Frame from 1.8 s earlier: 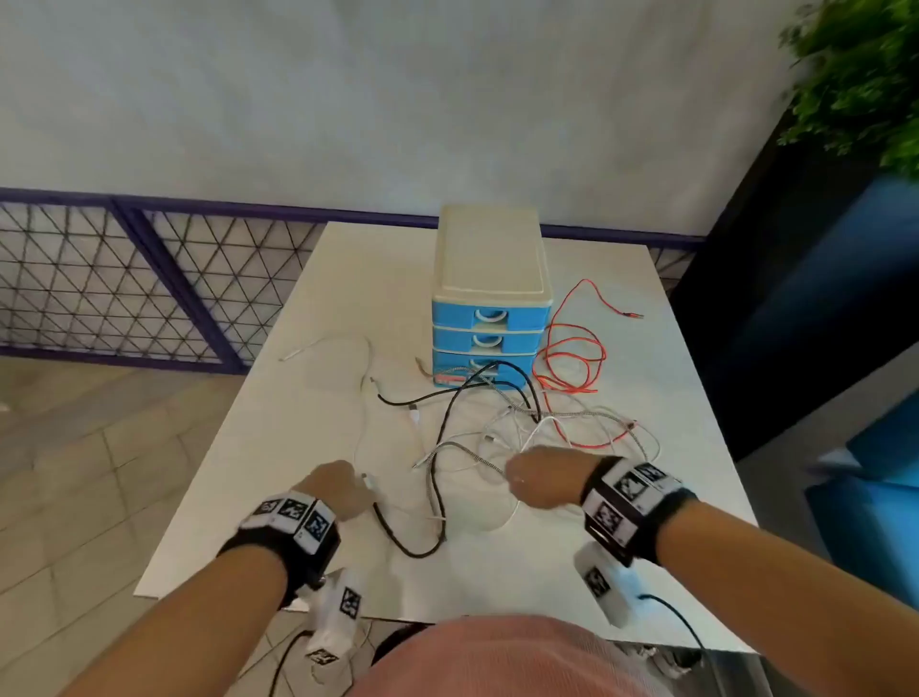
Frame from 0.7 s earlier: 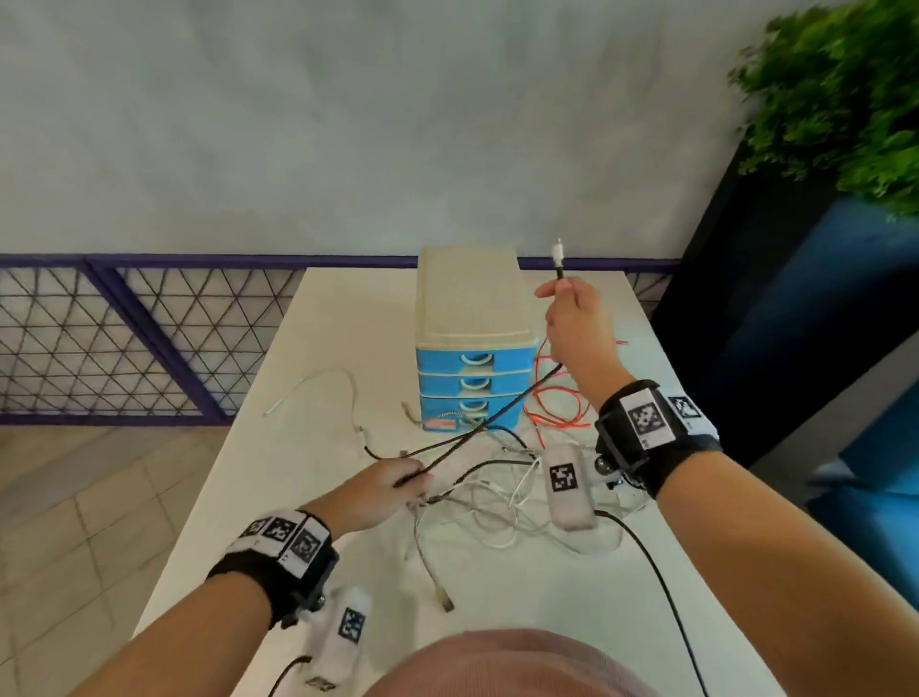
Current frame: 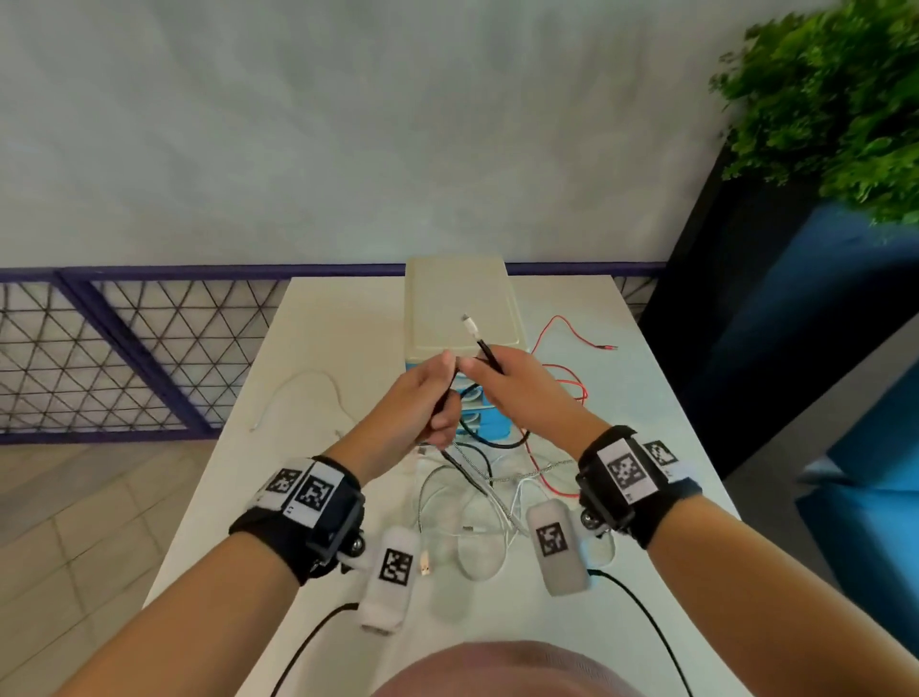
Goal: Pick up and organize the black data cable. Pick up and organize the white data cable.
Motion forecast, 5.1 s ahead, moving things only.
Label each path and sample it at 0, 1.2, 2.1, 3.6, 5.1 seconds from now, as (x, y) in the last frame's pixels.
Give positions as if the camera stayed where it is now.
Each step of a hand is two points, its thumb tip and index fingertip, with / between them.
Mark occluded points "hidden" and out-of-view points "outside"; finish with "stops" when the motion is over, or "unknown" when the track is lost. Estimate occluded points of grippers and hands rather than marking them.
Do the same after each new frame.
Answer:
black data cable: (481, 438) (466, 417) (374, 361) (425, 448) (475, 285)
grey braided data cable: (427, 510) (427, 510) (427, 510) (483, 472) (491, 333)
left hand: (460, 352)/(484, 374) (465, 449)/(462, 453) (316, 332)/(342, 335) (440, 290)/(427, 305) (404, 409)/(396, 433)
right hand: (458, 360)/(482, 380) (475, 353)/(480, 375) (417, 373)/(429, 397) (454, 313)/(431, 333) (571, 250)/(571, 268)

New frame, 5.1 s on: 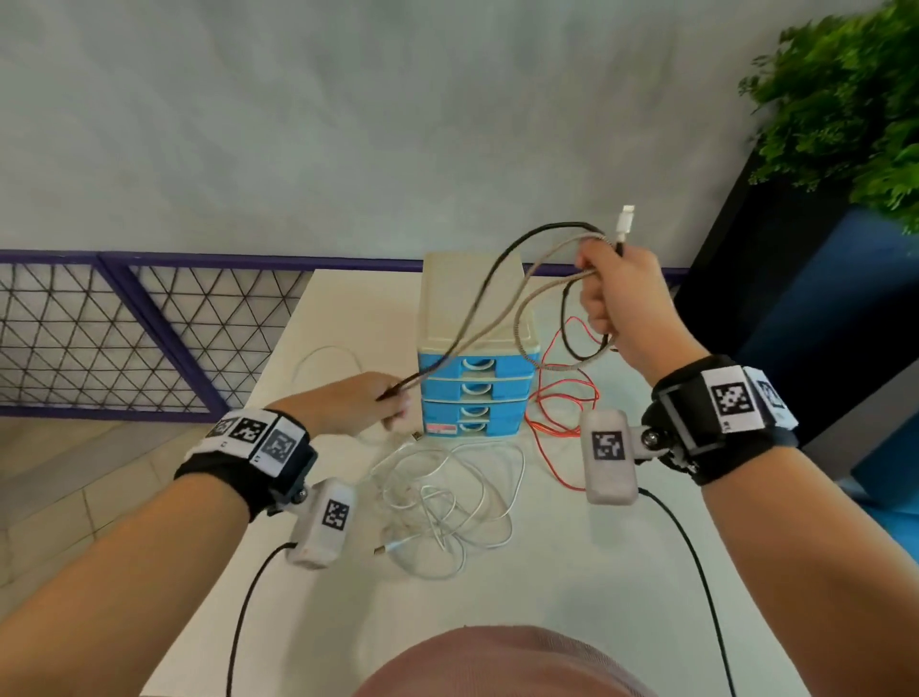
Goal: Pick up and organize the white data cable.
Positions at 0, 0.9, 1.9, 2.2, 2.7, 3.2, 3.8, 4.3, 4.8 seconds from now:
black data cable: (488, 279) (404, 399) (450, 378) (408, 377) (414, 378) (410, 383) (416, 383) (321, 378) (409, 440)
grey braided data cable: (495, 319) (413, 458) (480, 420) (375, 387) (386, 403) (375, 389) (345, 383) stops
white data cable: (445, 500) (445, 500) (468, 473) (456, 480) (466, 479) (469, 475) (466, 469) (459, 477) (454, 473)
left hand: (413, 397)/(404, 419) (350, 491)/(344, 478) (500, 291)/(457, 253) (452, 459)/(439, 461) (435, 519)/(448, 508) (457, 478)/(465, 479) (451, 416)/(453, 420) (492, 389)/(481, 395) (454, 316)/(445, 317)
right hand: (584, 246)/(582, 263) (495, 345)/(484, 362) (502, 275)/(484, 298) (509, 286)/(496, 302) (504, 289)/(492, 306) (491, 289)/(481, 308) (509, 314)/(504, 327) (480, 311)/(471, 328) (467, 322)/(470, 350)

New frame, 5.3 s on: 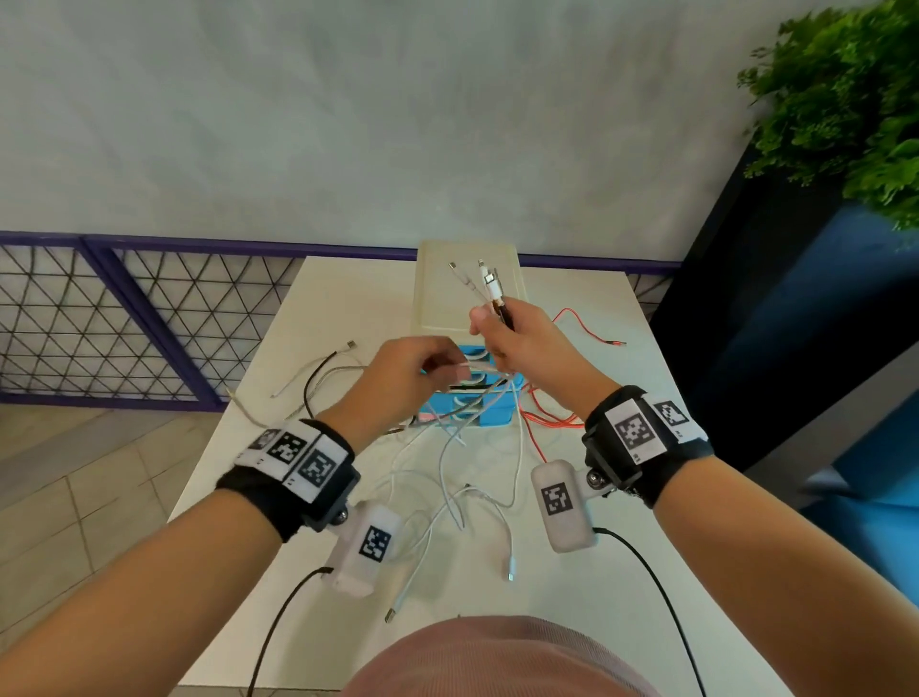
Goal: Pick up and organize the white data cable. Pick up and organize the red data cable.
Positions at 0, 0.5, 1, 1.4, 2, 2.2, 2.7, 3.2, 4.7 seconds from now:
black data cable: (409, 421) (404, 427) (423, 460) (421, 466) (423, 462) (422, 468) (444, 473) (450, 454) (455, 417)
grey braided data cable: (333, 372) (383, 375) (407, 391) hidden hidden hidden hidden (410, 448) (455, 429)
white data cable: (457, 460) (443, 451) (455, 484) (456, 482) (453, 489) (456, 486) (470, 466) (469, 447) (455, 397)
left hand: (465, 366)/(461, 368) (367, 269)/(370, 270) (385, 352)/(390, 320) (464, 339)/(446, 349) (431, 338)/(431, 340) (434, 307)/(432, 338) (432, 304)/(451, 300) (473, 331)/(489, 330) (370, 412)/(361, 412)
right hand: (472, 309)/(476, 333) (474, 357)/(492, 368) (485, 351)/(502, 372) (466, 334)/(476, 359) (470, 324)/(500, 333) (492, 279)/(476, 301) (501, 312)/(491, 312) (495, 298)/(475, 301) (515, 284)/(525, 299)

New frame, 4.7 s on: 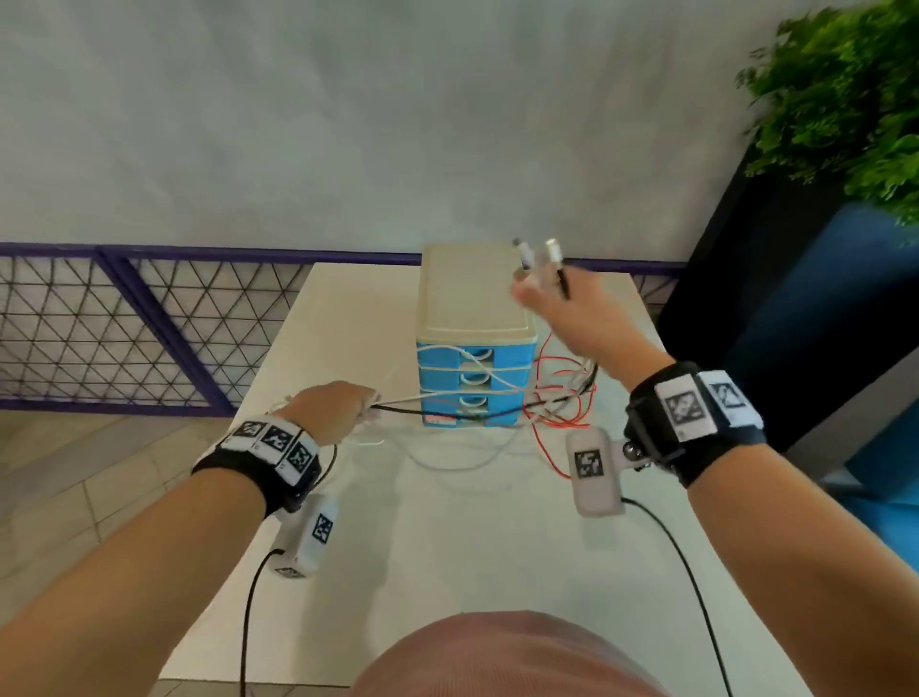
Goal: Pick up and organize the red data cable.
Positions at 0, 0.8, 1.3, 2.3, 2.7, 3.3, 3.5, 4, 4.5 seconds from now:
black data cable: (459, 415) (426, 365) (442, 343) (440, 340) (416, 451) (430, 473) (467, 473) (443, 459) (441, 447)
grey braided data cable: (459, 427) (426, 371) (442, 356) (449, 354) (480, 460) (437, 455) (452, 473) (462, 484) (461, 485)
white data cable: (459, 395) (430, 368) (449, 359) (454, 357) (444, 400) (469, 427) (476, 434) stops
left hand: (377, 411)/(368, 412) (387, 407)/(366, 421) (406, 419)/(396, 409) (459, 382)/(452, 418) (301, 350)/(295, 359) (453, 319)/(474, 364) (493, 349)/(499, 364) (503, 350)/(513, 366) (501, 351)/(511, 368)
right hand: (516, 283)/(526, 298) (477, 348)/(494, 366) (492, 337)/(500, 350) (485, 334)/(495, 346) (456, 345)/(481, 358) (455, 338)/(452, 360) (472, 371)/(457, 373) (594, 449)/(595, 446) (560, 471)/(553, 466)

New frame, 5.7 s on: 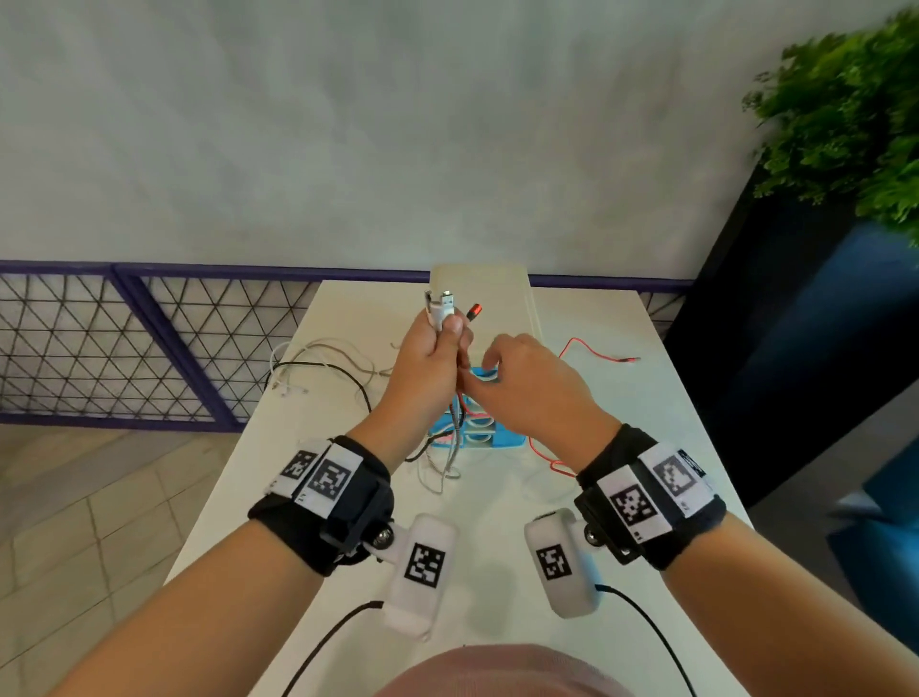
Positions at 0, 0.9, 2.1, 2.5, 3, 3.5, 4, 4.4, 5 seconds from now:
black data cable: (424, 448) (477, 426) (503, 391) (518, 408) (543, 438) (516, 438) (542, 447) (466, 420) (464, 411)
grey braided data cable: (448, 471) (453, 487) (508, 394) (518, 415) (539, 446) (512, 445) (546, 455) (466, 425) (461, 417)
white data cable: (454, 428) (468, 436) (508, 385) (521, 411) (534, 443) (504, 448) (537, 447) (462, 423) (452, 418)
red data cable: (546, 453) (541, 443) (525, 500) (525, 501) (510, 498) (507, 501) (508, 504) (495, 518) (495, 516)
left hand: (455, 315)/(468, 334) (501, 346)/(508, 374) (483, 402)/(480, 440) (491, 415)/(481, 444) (496, 407)/(477, 415) (508, 417)/(489, 372) (498, 421)/(468, 381) (467, 400)/(448, 441) (462, 397)/(457, 437)
right hand: (453, 370)/(485, 373) (496, 290)/(472, 321) (578, 255)/(563, 280) (527, 280)/(529, 305) (499, 336)/(487, 359) (481, 360)/(453, 378) (473, 394)/(476, 422) (477, 392)/(467, 418) (483, 402)/(490, 427)

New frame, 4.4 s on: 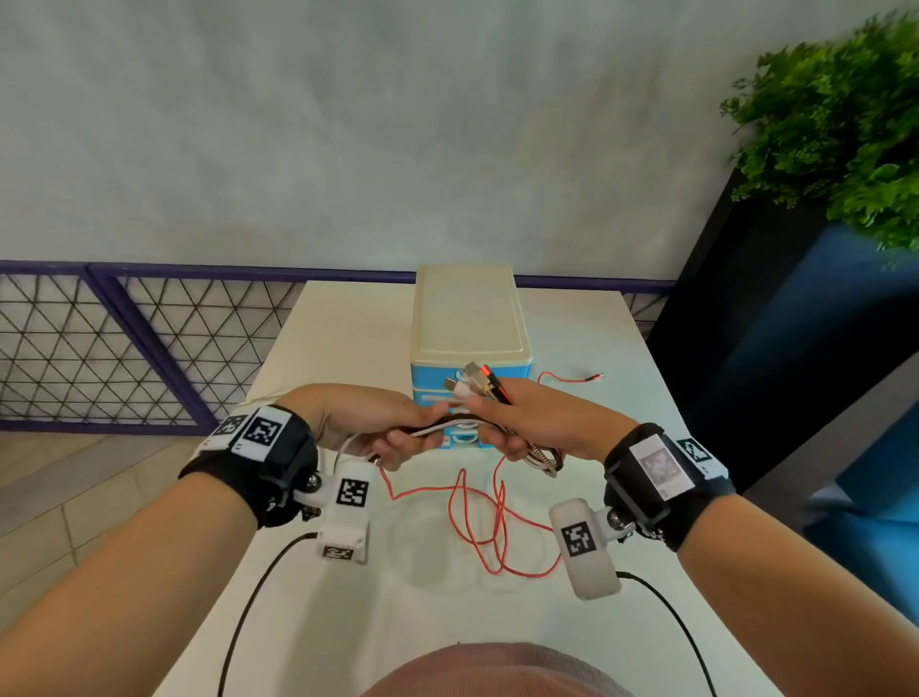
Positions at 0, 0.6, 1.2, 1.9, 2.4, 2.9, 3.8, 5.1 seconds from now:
black data cable: (452, 421) (450, 412) (504, 407) (511, 401) (503, 409) (499, 426) (504, 421) (475, 379)
grey braided data cable: (452, 425) (447, 418) (508, 414) (507, 401) (499, 414) (499, 430) (501, 428) (475, 383)
white data cable: (448, 424) (439, 419) (497, 400) (504, 397) (496, 414) (497, 430) (497, 428) (489, 379)
red data cable: (481, 517) (480, 516) (488, 490) (490, 483) (496, 502) (496, 495) (490, 482) (488, 486)
left hand: (453, 401)/(435, 442) (448, 398)/(443, 438) (479, 393)/(471, 411) (513, 412)/(497, 456) (514, 435)/(494, 476) (487, 426)/(460, 484) (466, 389)/(449, 389) (445, 390)/(439, 419)
right hand: (463, 392)/(454, 419) (469, 402)/(476, 427) (495, 350)/(481, 381) (490, 339)/(492, 360) (509, 304)/(491, 345) (534, 301)/(528, 335) (478, 364)/(447, 389) (492, 387)/(484, 389)

